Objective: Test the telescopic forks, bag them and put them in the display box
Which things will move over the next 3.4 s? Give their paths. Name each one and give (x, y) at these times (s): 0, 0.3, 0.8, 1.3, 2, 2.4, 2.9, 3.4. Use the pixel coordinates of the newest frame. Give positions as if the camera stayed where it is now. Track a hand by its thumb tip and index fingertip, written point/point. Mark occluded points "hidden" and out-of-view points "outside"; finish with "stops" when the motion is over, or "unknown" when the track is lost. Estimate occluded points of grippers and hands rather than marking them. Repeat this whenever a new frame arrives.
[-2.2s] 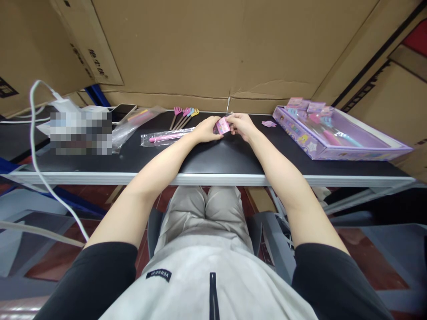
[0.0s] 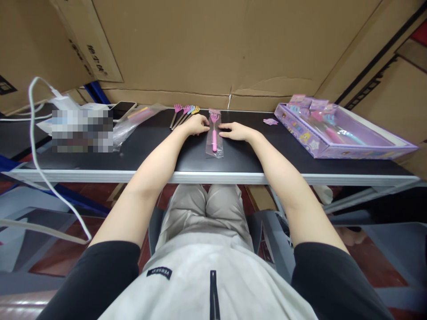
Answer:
pink fork in clear bag: (215, 133) (215, 133) (216, 133) (219, 133) (220, 130) (217, 126) (227, 126) (240, 117)
right hand: (220, 137)/(214, 129) (219, 136)/(214, 129) (221, 133)/(214, 128) (216, 135)/(216, 131) (223, 129)/(221, 127) (222, 132)/(220, 128) (228, 126)/(225, 123) (237, 120)/(237, 116)

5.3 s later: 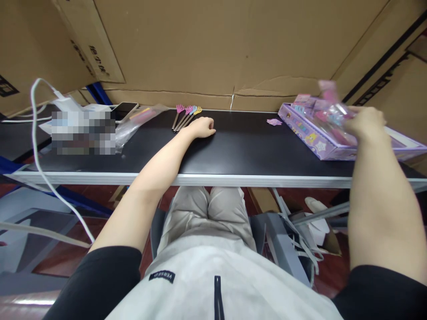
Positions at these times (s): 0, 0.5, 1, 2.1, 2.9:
pink fork in clear bag: (339, 116) (338, 121) (336, 128) hidden hidden
left hand: (212, 131)/(212, 132) (212, 131)/(212, 132) (191, 118)/(183, 111) (178, 123)/(171, 116) (181, 126)/(171, 117)

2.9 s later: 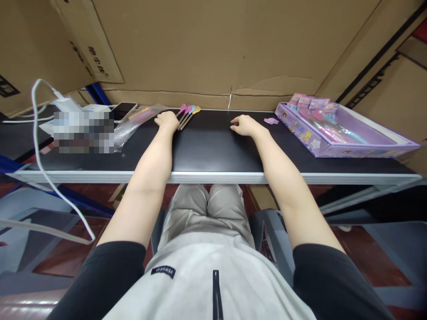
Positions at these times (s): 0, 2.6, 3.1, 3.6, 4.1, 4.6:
pink-headed telescopic fork: (179, 113) (224, 123) (224, 124) (224, 124) (229, 119) (230, 119)
pink handle sleeve: hidden (153, 113) (153, 114) (168, 105) (193, 120) (196, 123)
clear bag of colored handles: (137, 122) (127, 123) (128, 121) (131, 119) stops
left hand: (179, 126)/(169, 117) (160, 124)/(151, 112) (162, 120)/(146, 111) (170, 115)/(168, 112) (199, 123)/(191, 124) (200, 127)/(193, 127)

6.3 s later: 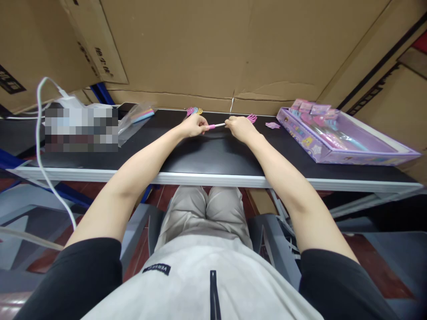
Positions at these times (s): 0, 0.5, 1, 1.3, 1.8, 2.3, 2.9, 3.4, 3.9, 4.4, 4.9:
pink-headed telescopic fork: (227, 124) (224, 122) (213, 123) (212, 124) (212, 123) (212, 123) (212, 123) (212, 123) (212, 123) (216, 123) (218, 121)
pink handle sleeve: (206, 128) (211, 138) (211, 134) (212, 135) (212, 135) (212, 135) (212, 135) (212, 135) (212, 136) (204, 128) (204, 125)
left hand: (217, 129)/(205, 132) (218, 132)/(212, 134) (215, 131)/(213, 132) (214, 130)/(211, 131) (179, 113)/(180, 110) (181, 127)/(175, 118) (190, 123)/(190, 115) (189, 122)/(191, 117) (216, 128)/(210, 130) (205, 129)/(203, 127) (206, 124)/(205, 126)
right hand: (227, 125)/(225, 128) (226, 123)/(218, 120) (228, 130)/(223, 122) (227, 131)/(223, 124) (236, 128)/(237, 120) (234, 130)/(237, 125) (235, 131)/(237, 125) (235, 130)/(238, 125) (235, 130)/(238, 125) (235, 130)/(237, 125) (235, 128)/(233, 128)

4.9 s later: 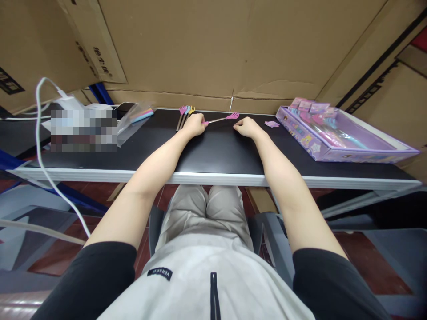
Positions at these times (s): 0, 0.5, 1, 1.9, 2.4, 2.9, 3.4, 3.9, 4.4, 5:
pink-headed telescopic fork: (218, 120) (230, 113) (232, 111) (234, 103) (231, 104) (231, 104) (225, 103) (225, 105) (225, 106) (229, 104)
pink handle sleeve: (204, 124) (210, 120) (212, 119) (196, 108) (178, 106) (178, 105) (204, 106) (201, 109) (197, 108) (193, 107)
left hand: (205, 124)/(205, 125) (215, 121)/(215, 122) (215, 121)/(215, 122) (199, 109)/(201, 109) (181, 108)/(182, 108) (181, 107)/(184, 107) (207, 107)/(207, 110) (204, 109)/(205, 114) unknown
right hand: (234, 127)/(232, 127) (234, 101)/(231, 111) (239, 100)/(235, 109) (264, 89)/(254, 100) (276, 101)/(276, 104) (269, 100)/(271, 104) (236, 101)/(237, 105) (239, 100)/(241, 105) (273, 105)/(275, 108) (250, 98)/(251, 103)

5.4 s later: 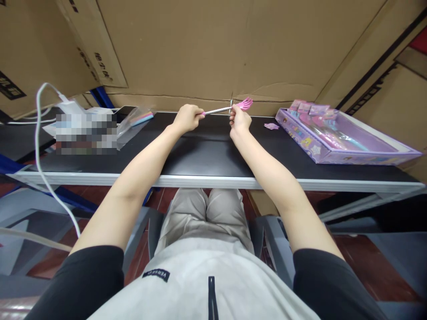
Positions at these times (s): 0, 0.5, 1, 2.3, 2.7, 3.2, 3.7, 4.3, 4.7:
pink-headed telescopic fork: (222, 109) (220, 108) (224, 103) (223, 111) (224, 113) (223, 119) (216, 122) (218, 123) (219, 125)
pink handle sleeve: (200, 116) (197, 115) (183, 110) (201, 119) (203, 123) (203, 137) (203, 139) (210, 138) (217, 139)
left hand: (202, 116)/(205, 119) (199, 115)/(201, 117) (186, 111)/(189, 111) (204, 120)/(204, 125) (207, 123)/(207, 127) (214, 129)/(212, 132) (212, 129)/(209, 133) (217, 129)/(213, 135) (219, 133)/(219, 136)
right hand: (228, 100)/(233, 109) (227, 101)/(230, 108) (252, 95)/(249, 101) (230, 103)/(234, 110) (228, 104)/(233, 111) (230, 107)/(233, 112) (217, 120)/(218, 121) (215, 126)/(219, 121) (219, 127)/(218, 123)

